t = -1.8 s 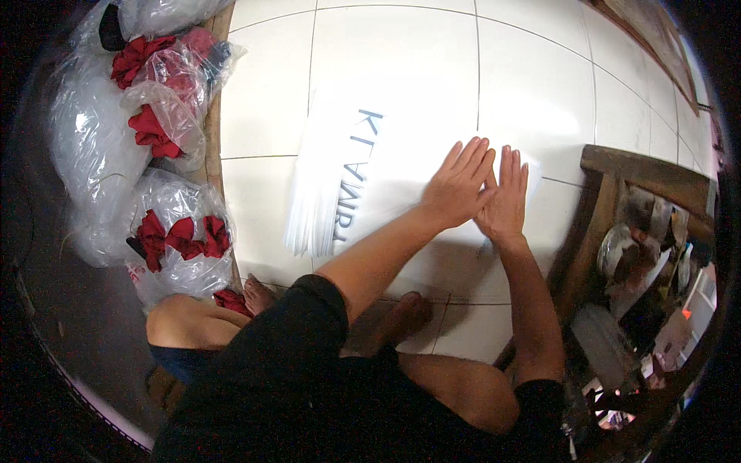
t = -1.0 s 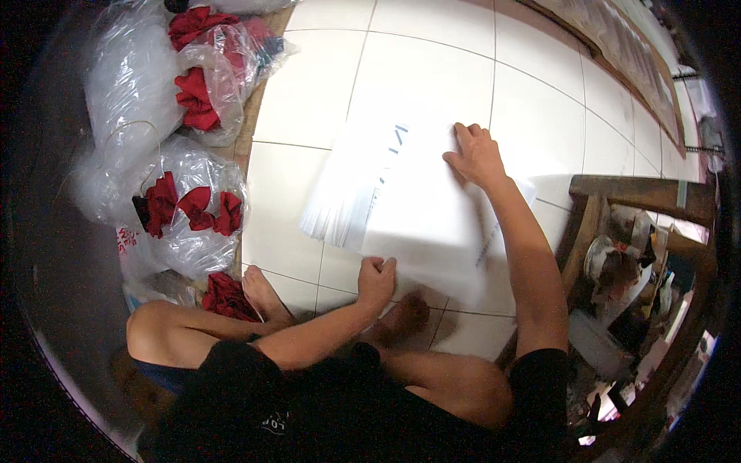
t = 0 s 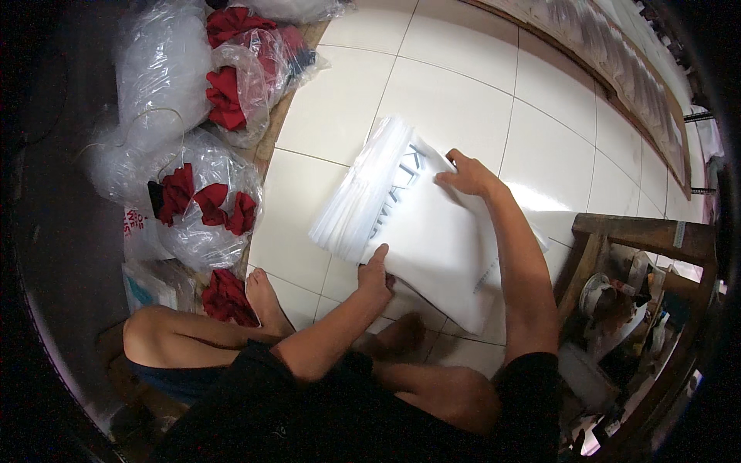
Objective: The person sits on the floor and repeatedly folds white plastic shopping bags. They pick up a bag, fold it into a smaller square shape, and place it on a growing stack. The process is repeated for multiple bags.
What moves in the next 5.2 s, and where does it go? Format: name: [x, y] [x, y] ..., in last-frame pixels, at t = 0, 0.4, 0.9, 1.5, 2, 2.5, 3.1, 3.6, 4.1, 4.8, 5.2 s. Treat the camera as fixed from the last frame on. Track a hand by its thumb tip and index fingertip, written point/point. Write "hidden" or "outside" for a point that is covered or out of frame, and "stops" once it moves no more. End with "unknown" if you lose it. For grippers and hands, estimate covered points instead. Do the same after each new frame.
stack of white printed plastic bags: [419, 226] [416, 219] [436, 192] [431, 161] [430, 221] [451, 220] [470, 205] [448, 223] [448, 232] [415, 231] [446, 265]
left hand: [383, 246]/[386, 252] [374, 224]/[376, 217] [260, 156]/[270, 138] [324, 145]/[310, 101] [371, 237]/[377, 201] [406, 233]/[411, 213] [384, 238]/[398, 224] [370, 250]/[386, 228] [362, 254]/[374, 230] [388, 219]/[384, 196] [393, 244]/[397, 220]
right hand: [441, 177]/[449, 161] [459, 179]/[456, 175] [641, 275]/[626, 228] [583, 235]/[594, 203] [469, 274]/[508, 252] [486, 269]/[524, 266] [499, 296]/[520, 279] [541, 263]/[544, 254] [518, 270]/[521, 257] [374, 359]/[394, 331] [356, 407]/[366, 382]

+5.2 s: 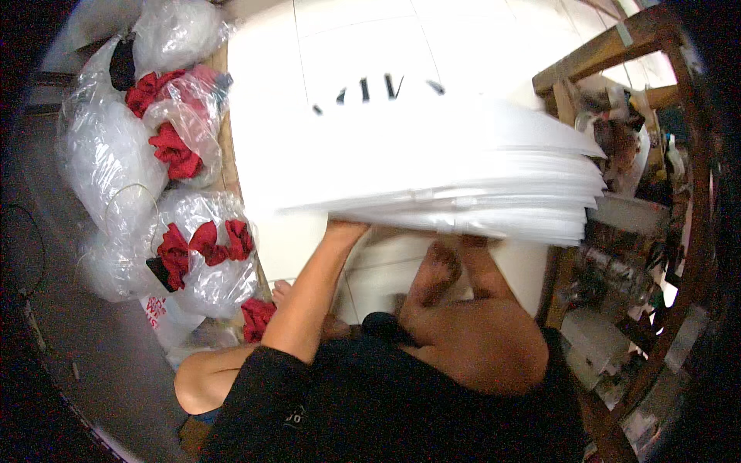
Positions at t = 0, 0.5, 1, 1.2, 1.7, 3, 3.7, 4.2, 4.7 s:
stack of white printed plastic bags: [428, 168] [401, 165] [433, 141] [433, 142] [431, 168] [433, 153] [414, 119] [398, 131] [397, 138]
left hand: [377, 185]/[368, 163] [372, 172]/[363, 150] [393, 185]/[389, 164] [397, 189]/[389, 161] [408, 190]/[399, 164] [409, 156]/[403, 142] [349, 94]/[345, 97] [340, 129]/[322, 128] [367, 238]/[353, 197]
right hand: [421, 347]/[412, 311] [420, 359]/[412, 324] [423, 346]/[421, 305] [420, 341]/[418, 298] [420, 362]/[418, 322] [423, 349]/[429, 299] [480, 110]/[482, 110] [450, 128]/[462, 127] [459, 184]/[479, 151]

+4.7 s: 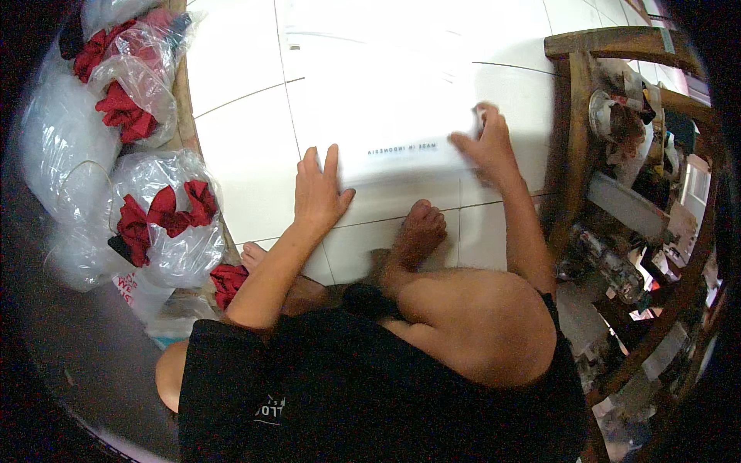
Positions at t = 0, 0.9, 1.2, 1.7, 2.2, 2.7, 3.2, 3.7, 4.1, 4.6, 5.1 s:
left hand: [346, 193]/[331, 146] [357, 186]/[354, 160] [360, 176]/[363, 167] [358, 181]/[358, 171] [365, 182]/[367, 173] [371, 209]/[381, 185] [372, 210]/[382, 181] [370, 198]/[372, 189] [371, 188]/[371, 168] [372, 185]/[373, 167] [379, 175]/[378, 173]
right hand: [454, 139]/[480, 106] [441, 176]/[435, 155] [425, 172]/[416, 160] [424, 177]/[416, 163] [417, 178]/[411, 170] stops

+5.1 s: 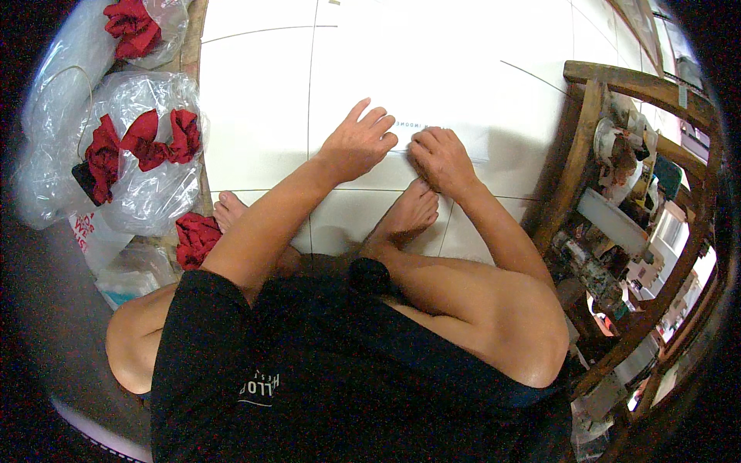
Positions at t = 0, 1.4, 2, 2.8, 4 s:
left hand: [385, 142]/[384, 140] [377, 151]/[373, 145] [375, 149]/[373, 140] [372, 147]/[375, 136] [369, 178]/[376, 166]

